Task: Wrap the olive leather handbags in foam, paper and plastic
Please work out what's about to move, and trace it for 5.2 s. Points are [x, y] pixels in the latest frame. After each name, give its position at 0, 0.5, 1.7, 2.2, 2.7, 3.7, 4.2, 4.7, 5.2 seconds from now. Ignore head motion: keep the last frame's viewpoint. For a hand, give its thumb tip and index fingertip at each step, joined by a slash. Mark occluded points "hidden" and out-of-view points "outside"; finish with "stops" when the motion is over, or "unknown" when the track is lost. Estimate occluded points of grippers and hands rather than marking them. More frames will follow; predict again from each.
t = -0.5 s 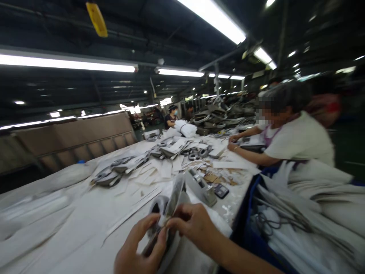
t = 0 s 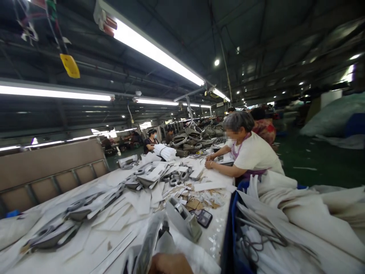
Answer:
brown hang tag with string: hidden hidden [189, 203] [192, 203] [194, 184] [161, 252] [149, 260] outside outside

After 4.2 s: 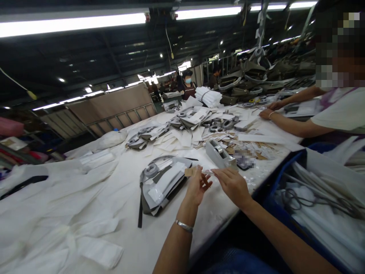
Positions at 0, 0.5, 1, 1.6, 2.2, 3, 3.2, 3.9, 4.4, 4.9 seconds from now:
brown hang tag with string: [194, 173] [204, 191] [200, 191] [196, 181] [193, 186] [191, 180] [192, 183] [187, 179] [185, 176] [184, 184]
left hand: [199, 166]/[204, 168] [199, 175]/[206, 173] [198, 180]/[201, 174] [196, 177]/[198, 176] [186, 173]/[192, 172] [188, 175]/[195, 171] [192, 177]/[193, 173] [181, 186]/[184, 182] [194, 180]/[194, 172] [190, 184]/[188, 171]
right hand: [216, 177]/[209, 171] [212, 183]/[206, 171] [212, 182]/[209, 180] [211, 176]/[209, 175] [220, 155]/[218, 153] [194, 181]/[194, 182] [196, 180]/[194, 181] [192, 163]/[194, 167] [188, 165]/[190, 170] [189, 164]/[192, 169]

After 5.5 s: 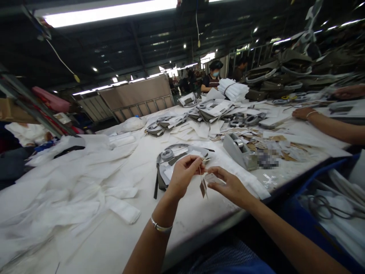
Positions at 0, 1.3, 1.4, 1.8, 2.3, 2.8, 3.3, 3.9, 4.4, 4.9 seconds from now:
olive handbag wrapped in foam and plastic: [178, 166] [178, 166] [178, 166] [181, 168] [182, 171] [186, 187] [194, 194] [189, 198] [183, 199] [182, 198]
brown hang tag with string: [204, 187] [213, 196] [203, 186] [171, 160] [174, 159] [178, 165] [182, 175] [168, 193] [157, 223] [156, 226]
left hand: [202, 159]/[204, 163] [180, 175]/[181, 170] [165, 166]/[166, 164] [155, 160]/[156, 161] [161, 156]/[163, 157] [178, 167]/[177, 158] [168, 181]/[169, 176] [160, 187]/[157, 186] [154, 233]/[149, 220] [155, 233]/[144, 218]
right hand: [208, 183]/[208, 174] [205, 187]/[201, 187] [197, 179]/[194, 181] [168, 156]/[171, 163] [172, 153]/[172, 158] [174, 162]/[175, 170] [182, 178]/[178, 173] [171, 197]/[167, 192] [164, 222]/[158, 219] [164, 219]/[156, 224]

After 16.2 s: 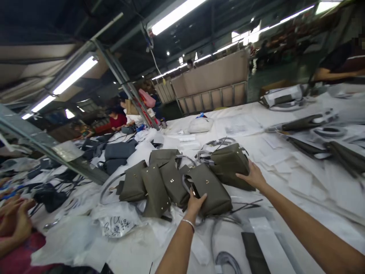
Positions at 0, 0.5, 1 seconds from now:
olive leather handbag: [203, 174] [190, 171] [125, 175]
olive leather handbag: [231, 166] [225, 161] [159, 164]
right hand: [234, 172]/[248, 159] [227, 159]/[234, 158] [167, 166]/[174, 161]

